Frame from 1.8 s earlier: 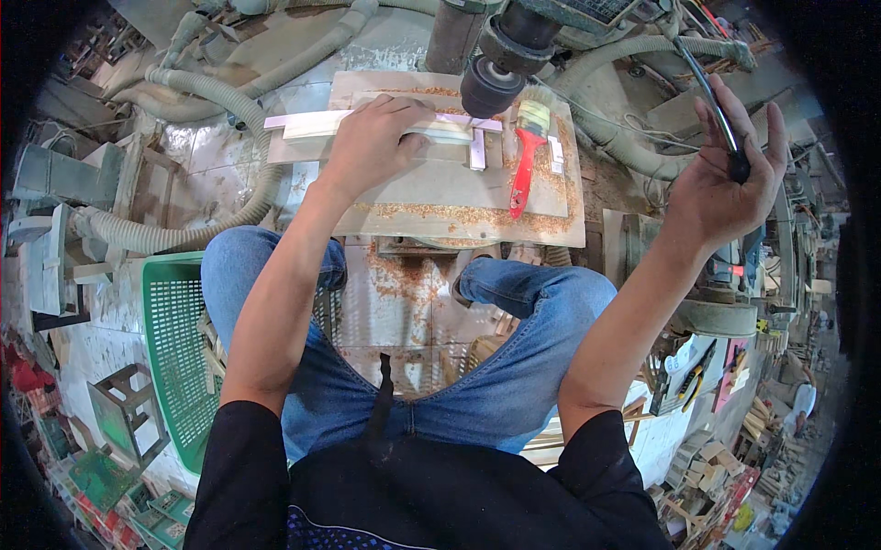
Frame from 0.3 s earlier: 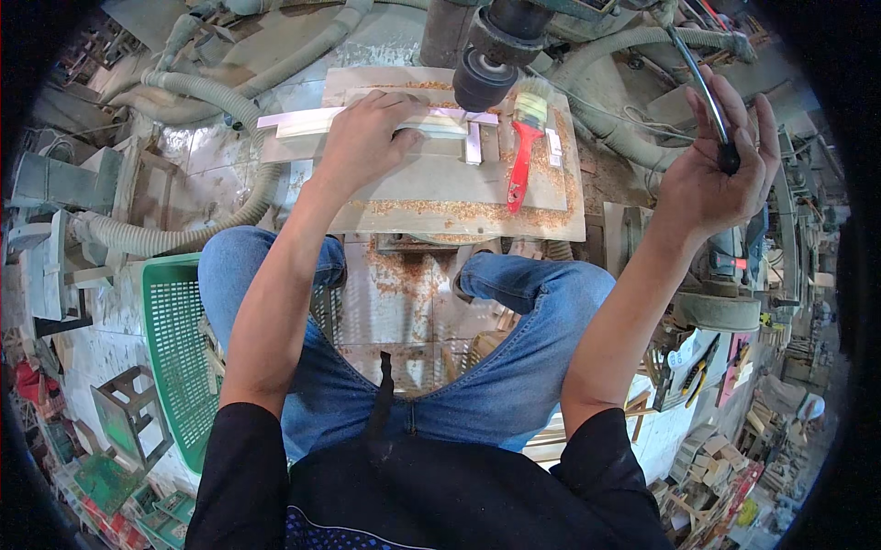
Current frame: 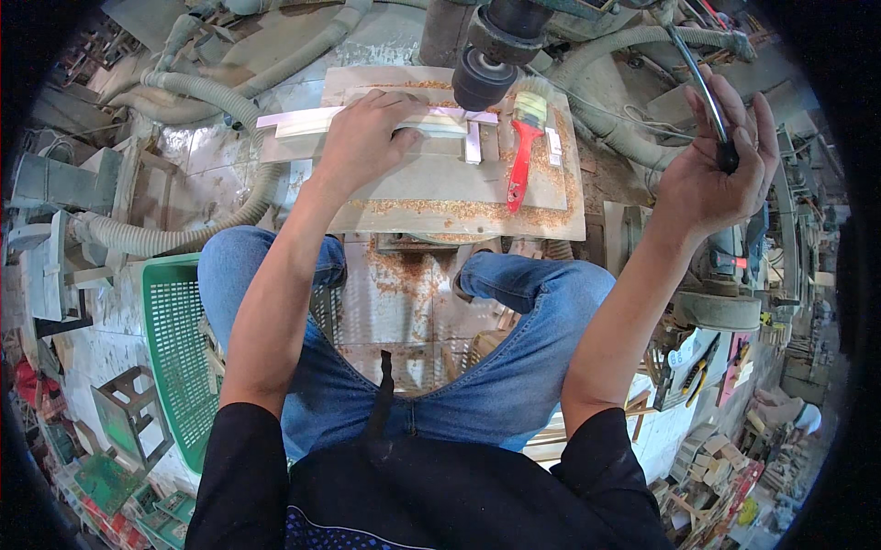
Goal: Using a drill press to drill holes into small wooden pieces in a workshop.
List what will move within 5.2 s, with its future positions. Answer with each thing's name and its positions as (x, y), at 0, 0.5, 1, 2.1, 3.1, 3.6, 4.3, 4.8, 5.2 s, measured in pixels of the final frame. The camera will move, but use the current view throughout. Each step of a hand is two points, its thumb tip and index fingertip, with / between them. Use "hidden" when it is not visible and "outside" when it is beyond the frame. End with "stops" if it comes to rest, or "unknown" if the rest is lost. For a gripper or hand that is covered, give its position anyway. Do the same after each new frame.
drill press feed lever with black knob: (706, 99) (704, 99) (705, 100) (707, 101) (753, 150) (748, 149) (738, 144) (729, 140) (727, 141)
right hand: (745, 138)/(751, 102) (744, 136)/(748, 101) (744, 138)/(746, 100) (748, 140)/(745, 98) (772, 182)/(771, 127) (769, 189)/(760, 123) (757, 187)/(739, 114) (747, 181)/(722, 112) (739, 181)/(712, 114)

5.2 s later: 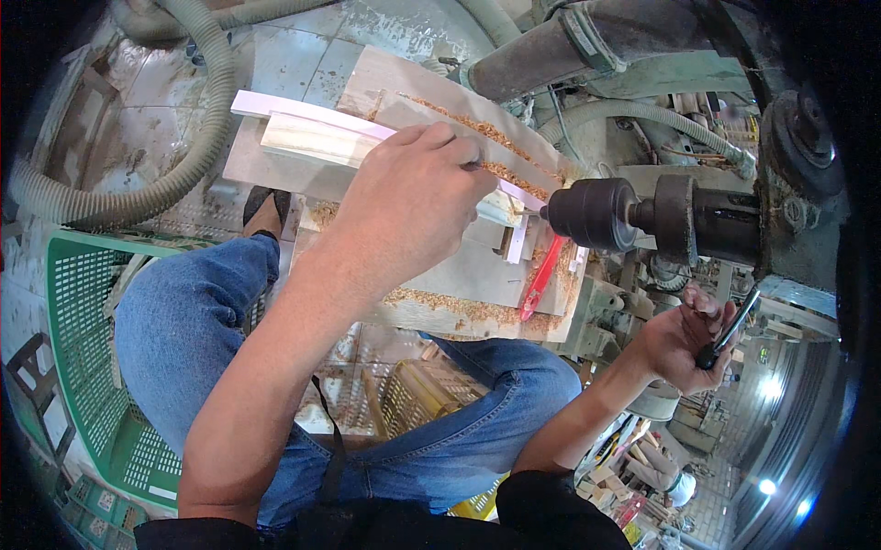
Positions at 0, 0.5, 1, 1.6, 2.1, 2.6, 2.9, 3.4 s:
drill press feed lever with black knob: (731, 329) (727, 321) (723, 311) (721, 301) (717, 293) (714, 285) (711, 283) (704, 274)
right hand: (722, 360)/(733, 303) (718, 351)/(722, 291) (716, 339)/(712, 285) (720, 328)/(702, 287) (714, 308)/(682, 297) (707, 291)/(678, 295) (703, 283)/(677, 295) (693, 268)/(674, 281)

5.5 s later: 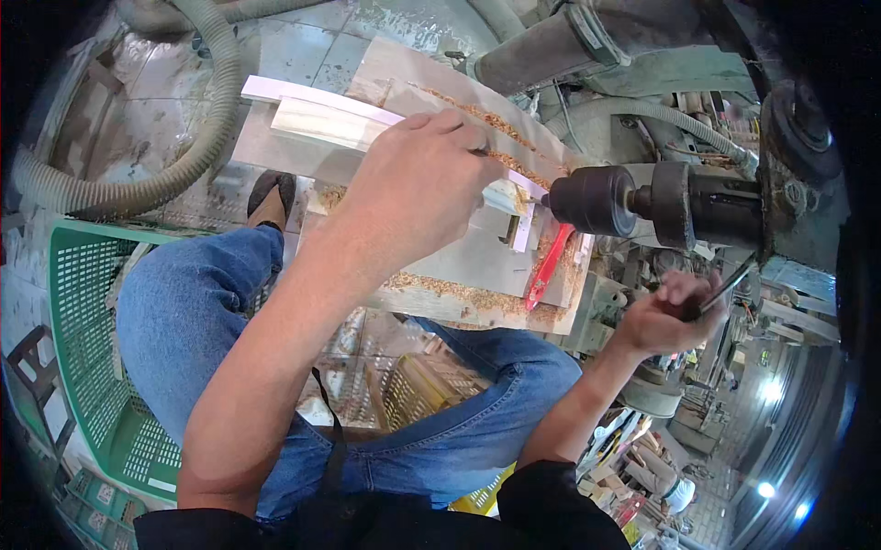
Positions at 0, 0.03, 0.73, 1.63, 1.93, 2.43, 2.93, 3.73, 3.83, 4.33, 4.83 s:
pale wooden strip: (398, 144) (397, 144) (395, 144) (402, 144) (398, 152) (447, 266) (444, 262) (125, 323) (160, 337) hidden hidden
drill press feed lever with black knob: (721, 291) (724, 296) (704, 255) (745, 318) hidden hidden hidden hidden hidden hidden hidden
left hand: (464, 193)/(483, 171) (464, 192)/(483, 171) (461, 193)/(482, 170) (464, 192)/(487, 165) (460, 195)/(481, 168) (480, 241)/(512, 214) (476, 217)/(517, 188) (120, 302)/(119, 288) (163, 317)/(157, 307) (153, 328)/(142, 313) (128, 336)/(126, 293)
right hand: (724, 304)/(708, 265) (733, 324)/(720, 271) (702, 261)/(680, 234) (748, 348)/(716, 298) (762, 344)/(756, 274) (679, 261)/(669, 233) (667, 258)/(660, 234) (651, 230)/(644, 220) (659, 242)/(654, 228) (659, 239)/(653, 228) unknown

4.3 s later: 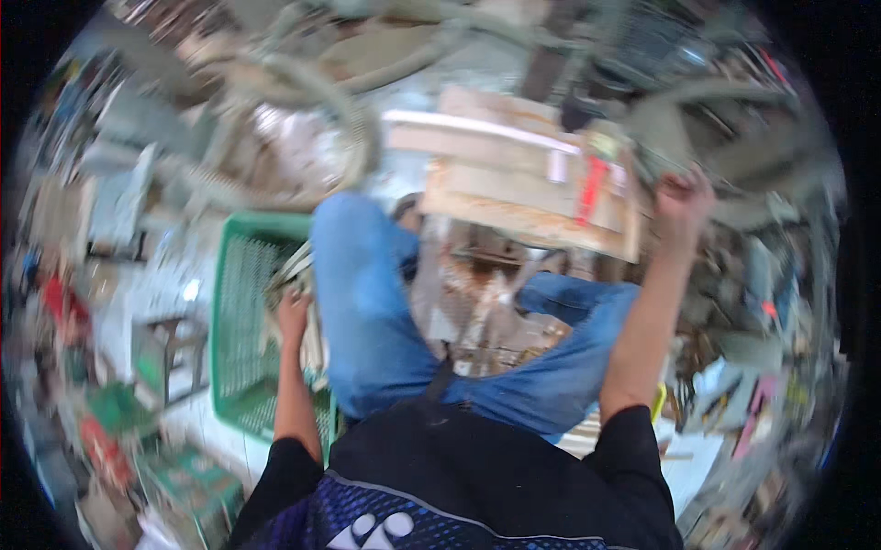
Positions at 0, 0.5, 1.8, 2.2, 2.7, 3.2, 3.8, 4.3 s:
drill press feed lever with black knob: hidden hidden (658, 109) (663, 118) (659, 114) (655, 104) (709, 141) hidden
left hand: (309, 295)/(300, 288) (307, 244)/(308, 228) (318, 234)/(321, 220) unknown

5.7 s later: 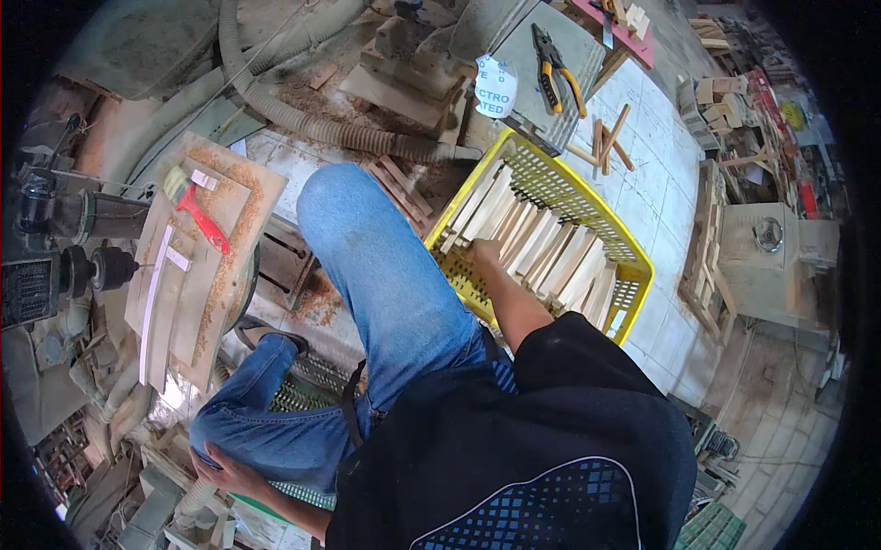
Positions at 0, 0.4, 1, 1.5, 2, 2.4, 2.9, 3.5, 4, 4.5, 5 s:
pale wooden strip: hidden (505, 225) (336, 228) (217, 377) (81, 388) (107, 371) (117, 360) (161, 328) (165, 313) stops
left hand: (204, 446)/(190, 447) (206, 446)/(190, 447) (218, 405)/(209, 385) (190, 419)/(175, 389) (86, 393)/(77, 382) (115, 383)/(105, 374) (127, 375)/(112, 362) (171, 312)/(159, 290) (179, 292)/(163, 271) stops
right hand: (474, 243)/(470, 248) (497, 242)/(487, 247) (415, 255)/(384, 225) (286, 339)/(236, 344) (243, 28)/(217, 47) (227, 87)/(206, 102) (201, 106)/(182, 123) (217, 101)/(200, 117) (197, 123)/(185, 141) unknown

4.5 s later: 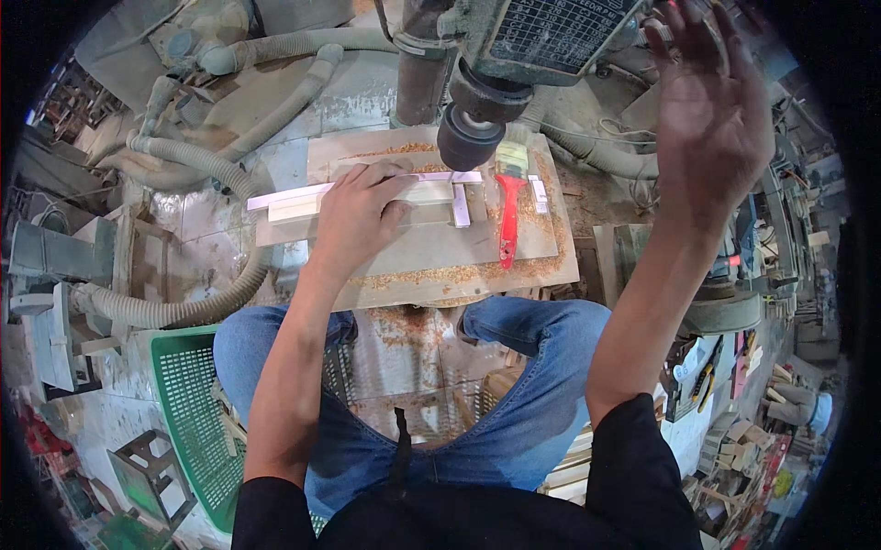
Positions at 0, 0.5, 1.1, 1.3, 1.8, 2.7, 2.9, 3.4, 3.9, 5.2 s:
drill press feed lever with black knob: hidden hidden (734, 109) (725, 116) (695, 133) (691, 135) (692, 128) (712, 145) stops

